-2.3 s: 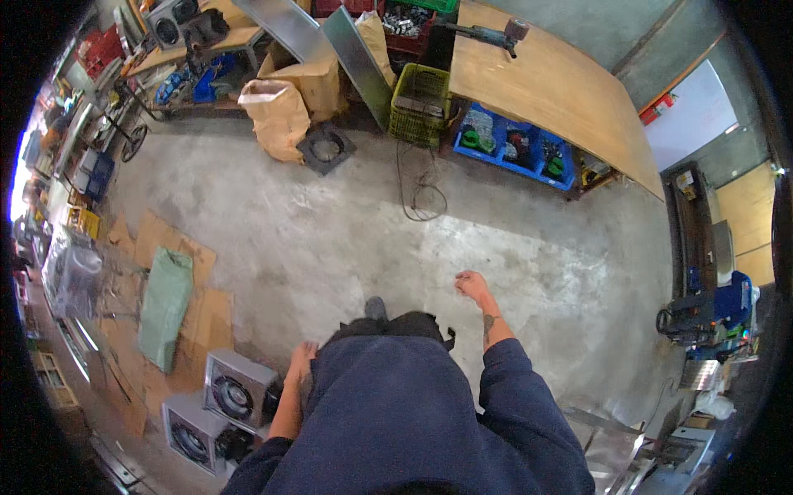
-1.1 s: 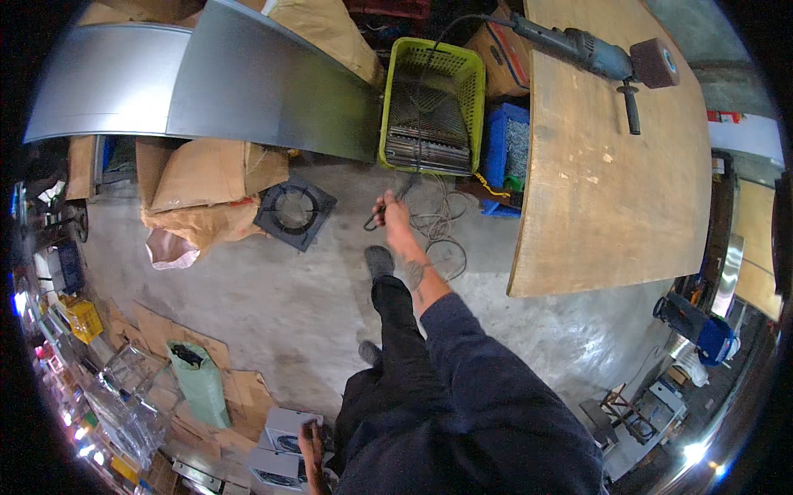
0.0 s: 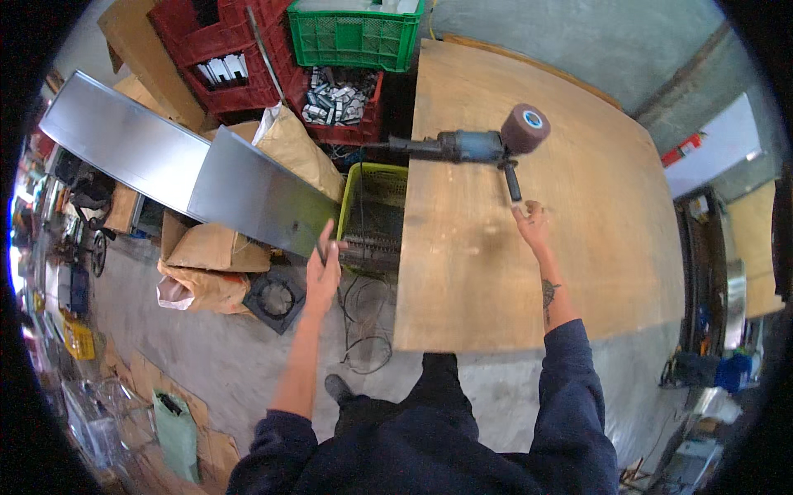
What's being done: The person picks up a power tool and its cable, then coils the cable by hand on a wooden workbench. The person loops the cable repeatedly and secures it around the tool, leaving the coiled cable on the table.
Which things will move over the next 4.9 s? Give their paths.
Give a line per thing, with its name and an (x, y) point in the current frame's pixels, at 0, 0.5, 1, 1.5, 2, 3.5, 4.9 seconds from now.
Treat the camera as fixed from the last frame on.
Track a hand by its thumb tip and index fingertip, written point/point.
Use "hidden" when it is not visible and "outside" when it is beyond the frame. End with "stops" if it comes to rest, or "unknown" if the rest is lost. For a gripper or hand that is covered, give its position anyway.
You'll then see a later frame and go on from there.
blue-grey drum sander: (472, 146) (466, 146) (471, 172) (461, 265) (524, 291) (584, 288) (584, 288)
black power cable: (337, 278) (381, 231) (368, 208) (367, 342) (461, 386) (556, 463) (587, 460)
beige extension wire with black plug lead: (367, 307) hidden hidden hidden (374, 335) outside outside
left hand: (328, 242)/(331, 226) (389, 150)/(381, 137) (399, 199)/(389, 194) (394, 324)/(383, 316) (495, 361)/(484, 359) unknown
right hand: (513, 206)/(528, 203) (491, 181)/(499, 186) (509, 196)/(516, 194) (499, 267)/(503, 258) (544, 262)/(545, 250) (547, 494)/(537, 491) outside

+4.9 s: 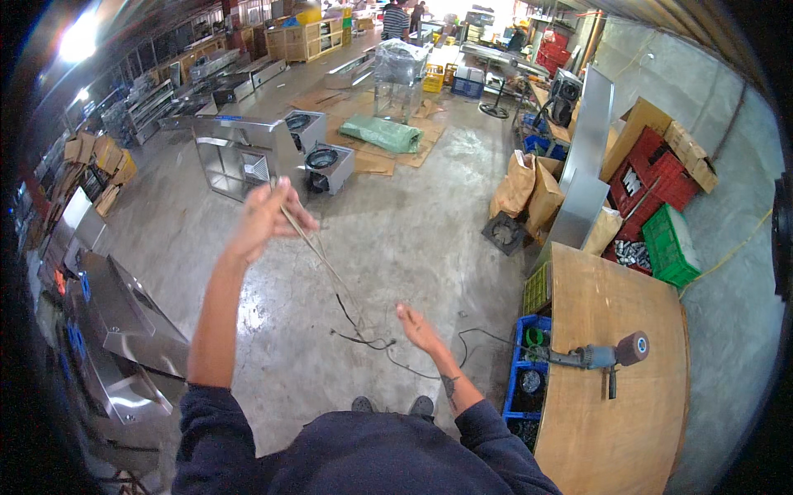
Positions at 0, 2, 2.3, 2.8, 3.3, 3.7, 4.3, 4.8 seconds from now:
black power cable: (461, 350) (389, 364) (376, 373) (401, 365) (409, 342) (409, 373) (465, 358) (476, 310)
beige extension wire with black plug lead: (332, 272) (216, 281) (218, 286) (281, 240) (354, 230) (260, 239) (302, 305) (385, 352)
right hand: (399, 309)/(396, 303) (292, 362)/(292, 350) (284, 366)/(285, 360) (334, 324)/(336, 319) (411, 288)/(415, 286) (368, 374)/(363, 370) (503, 368)/(507, 364) (483, 310)/(484, 312)

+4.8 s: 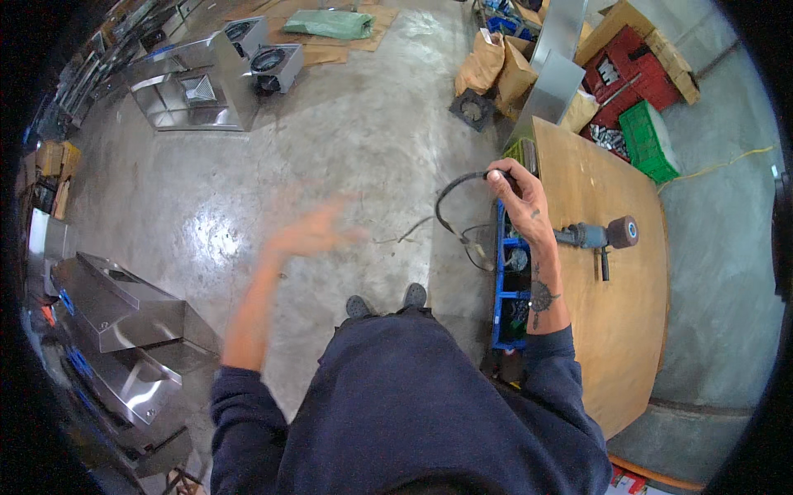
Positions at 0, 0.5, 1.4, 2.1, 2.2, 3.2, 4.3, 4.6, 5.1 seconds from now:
black power cable: (465, 179) (427, 240) (425, 244) (380, 221) (392, 227) (506, 310) (489, 277) (407, 228) (452, 266)
beige extension wire with black plug lead: (390, 240) (358, 145) (255, 242) (315, 291) stops
left hand: (341, 224)/(332, 192) (350, 130)/(347, 141) (370, 198)/(361, 218) (383, 237)/(388, 213) (388, 254)/(392, 229) (470, 202)/(468, 199) (453, 220)/(462, 222) (463, 213)/(467, 222) (503, 249)/(504, 240)
right hand: (489, 175)/(488, 177) (465, 258)/(458, 245) (360, 261)/(356, 254) (421, 210)/(401, 212) (431, 197)/(410, 199) (565, 403)/(562, 399) (449, 325)/(441, 328) (252, 305)/(261, 311) (393, 250)/(384, 261)

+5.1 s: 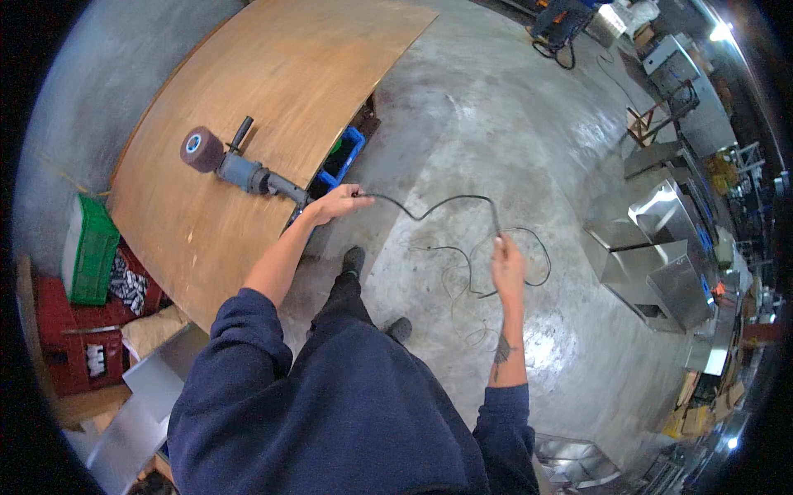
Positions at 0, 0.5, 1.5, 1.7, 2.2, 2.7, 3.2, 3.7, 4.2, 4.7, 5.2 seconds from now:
black power cable: (434, 207) (387, 205) (375, 224) (375, 227) (375, 226) (375, 209) (404, 237) (451, 252) (412, 236) (387, 183) (387, 195)
left hand: (372, 196)/(360, 205) (369, 205)/(370, 189) (369, 199)/(363, 201) (367, 203)/(363, 203) (371, 197)/(354, 196) (377, 141)/(356, 141) (388, 140)/(367, 146) (397, 146)/(377, 152) (390, 150)/(382, 155) (386, 160)/(368, 168) (384, 163)/(363, 166)
right hand: (499, 239)/(500, 237) (397, 187)/(395, 190) (379, 200)/(375, 196) (378, 204)/(376, 199) (363, 216)/(377, 218) (369, 258)/(381, 260) (415, 335)/(419, 336) (458, 355)/(467, 357) (445, 268)/(451, 274) (396, 187)/(397, 190) (425, 193)/(427, 204)

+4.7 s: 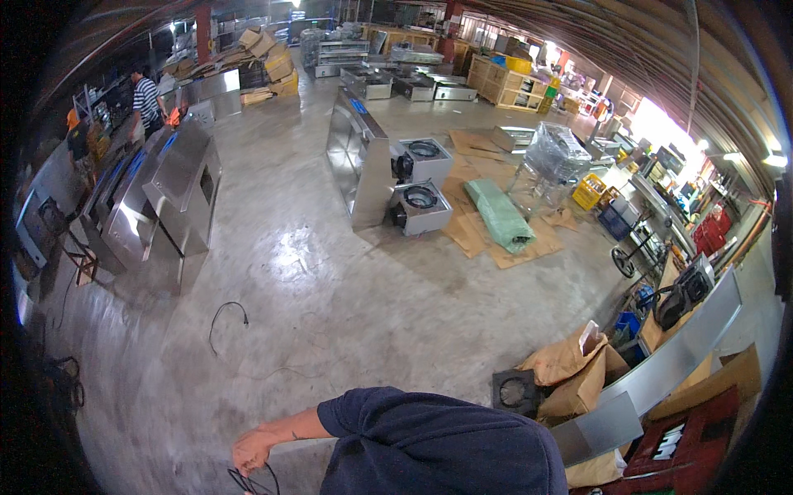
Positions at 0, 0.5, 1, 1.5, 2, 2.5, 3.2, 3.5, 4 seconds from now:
left hand: (243, 491)/outside (245, 491)/outside (246, 493)/outside (248, 490)/outside (244, 487)/outside (246, 492)/outside outside outside outside
right hand: (249, 472)/(251, 471) (233, 451)/(240, 444) (234, 451)/(245, 443) (236, 448)/(244, 441) (236, 450)/(244, 444) (235, 451)/(232, 452) (225, 486)/(226, 479) (227, 489)/(228, 485) (244, 488)/(228, 479)

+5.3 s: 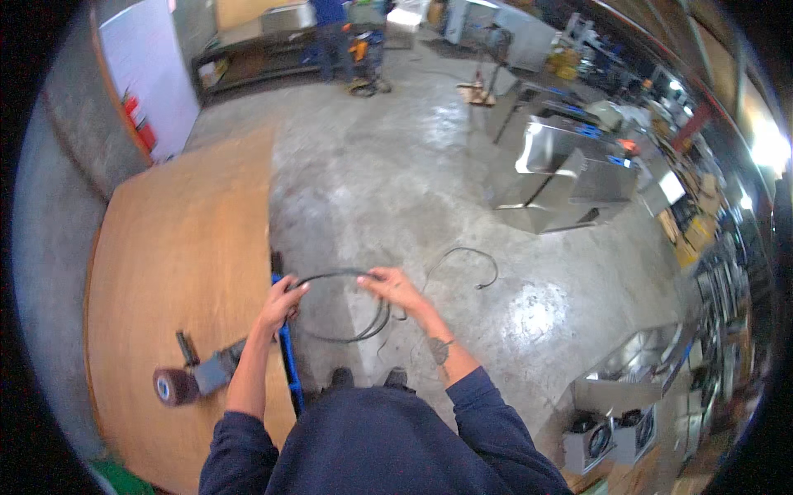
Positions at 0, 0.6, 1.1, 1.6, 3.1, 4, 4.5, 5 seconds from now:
black power cable: (341, 304) (312, 285) (256, 236) (227, 243) (227, 232) (233, 237) (238, 240) (231, 250)
left hand: (307, 288)/(298, 290) (269, 269)/(265, 275) (222, 224)/(229, 237) (203, 239)/(210, 248) (204, 239)/(208, 243) (209, 231)/(215, 240) (216, 235)/(224, 242) (199, 240)/(207, 248)
right hand: (360, 280)/(364, 284) (333, 263)/(337, 268) (270, 208)/(275, 210) (232, 214)/(235, 214) (246, 207)/(236, 197) (238, 216)/(232, 213) (238, 218)/(247, 213) (342, 207)/(347, 206)

